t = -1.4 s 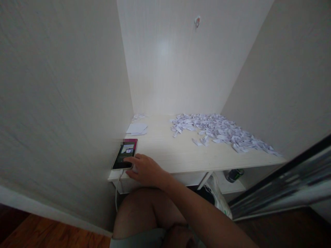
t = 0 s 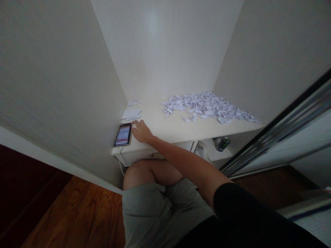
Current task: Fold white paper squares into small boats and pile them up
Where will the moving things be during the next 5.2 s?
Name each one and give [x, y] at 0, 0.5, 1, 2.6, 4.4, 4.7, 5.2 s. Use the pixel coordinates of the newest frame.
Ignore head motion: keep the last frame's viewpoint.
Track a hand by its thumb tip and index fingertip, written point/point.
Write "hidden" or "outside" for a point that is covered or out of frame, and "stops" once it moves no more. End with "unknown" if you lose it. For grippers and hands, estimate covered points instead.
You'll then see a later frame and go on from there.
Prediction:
white paper square: [131, 114] [131, 114] [129, 115] [152, 114] [152, 114] [150, 115] [147, 116]
right hand: [133, 127]/[131, 122] [128, 115]/[132, 110] [126, 119]/[130, 115] [131, 126]/[127, 123] [129, 127]/[128, 121] [142, 116]/[145, 112] [151, 118]/[148, 114]

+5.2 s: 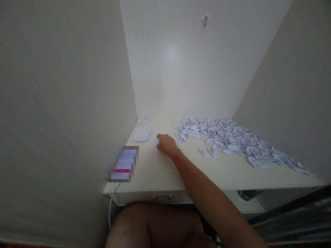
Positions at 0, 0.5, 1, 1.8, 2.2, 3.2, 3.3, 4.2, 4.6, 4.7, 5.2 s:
white paper square: [156, 142] [172, 160] [176, 162] [181, 159] [181, 161] [178, 164] stops
right hand: [160, 144]/[157, 138] [173, 154]/[170, 148] [180, 156]/[179, 154] [184, 150]/[184, 153] [183, 152]/[183, 154] [179, 160]/[177, 158] stops

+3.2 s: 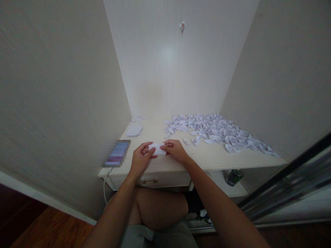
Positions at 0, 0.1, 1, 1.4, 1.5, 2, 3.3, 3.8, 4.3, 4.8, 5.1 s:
left hand: [155, 148]/[153, 143] [155, 148]/[153, 144] [156, 149]/[154, 145] [155, 148]/[153, 145] [155, 148]/[153, 145] [155, 148]/[153, 145] [155, 148]/[153, 146] [156, 148]/[153, 146] [155, 148]/[154, 147] [156, 148]/[156, 149] [158, 149]/[157, 150]

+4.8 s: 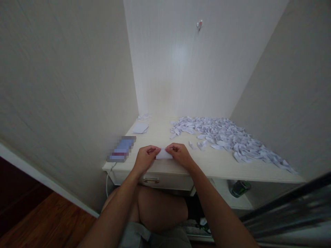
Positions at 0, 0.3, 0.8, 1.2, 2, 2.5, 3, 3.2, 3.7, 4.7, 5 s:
white paper square: [163, 154] [163, 155] [162, 148] [163, 147] [162, 145] [165, 144] [165, 148] stops
left hand: [161, 148]/[161, 149] [163, 149]/[162, 150] [158, 146]/[159, 146] [159, 146]/[160, 148] [165, 150]/[162, 156] [166, 151]/[167, 155] [164, 150]/[164, 158] [163, 149]/[163, 157] [158, 146]/[159, 154] [163, 152]/[163, 152] [162, 151]/[161, 150]
right hand: [166, 149]/[165, 151] [165, 148]/[163, 151] [164, 142]/[162, 144] [165, 143]/[163, 144] [167, 141]/[165, 142] [169, 140]/[167, 142] [168, 142]/[166, 145] [168, 143]/[166, 145] [167, 144]/[166, 147] [171, 145]/[169, 147] [166, 152]/[165, 151]

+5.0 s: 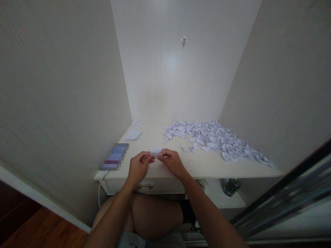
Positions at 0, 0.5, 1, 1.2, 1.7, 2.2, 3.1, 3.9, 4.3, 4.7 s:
white paper square: [156, 152] [156, 154] [156, 155] [156, 156] [156, 156] [156, 157] [155, 158] [157, 159] [157, 157] [155, 157]
left hand: [154, 155]/[153, 155] [157, 158]/[151, 156] [154, 155]/[153, 152] [155, 155]/[152, 152] [154, 155]/[153, 153] [155, 156]/[154, 154] [156, 156]/[155, 158] [157, 157]/[156, 163] [160, 160]/[158, 165] [163, 160]/[158, 166]

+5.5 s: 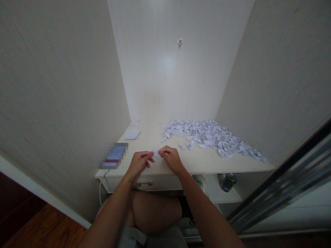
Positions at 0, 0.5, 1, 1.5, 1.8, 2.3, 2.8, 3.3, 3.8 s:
left hand: [155, 152]/[155, 155] [155, 148]/[154, 146] [156, 149]/[155, 146] [155, 151]/[155, 149] [152, 153]/[153, 151] [150, 155]/[154, 154] [151, 156]/[154, 156] stops
right hand: [159, 150]/[158, 154] [155, 153]/[153, 150] [155, 152]/[155, 149] [160, 152]/[159, 145] [157, 157]/[157, 156] [157, 156]/[155, 155] stops

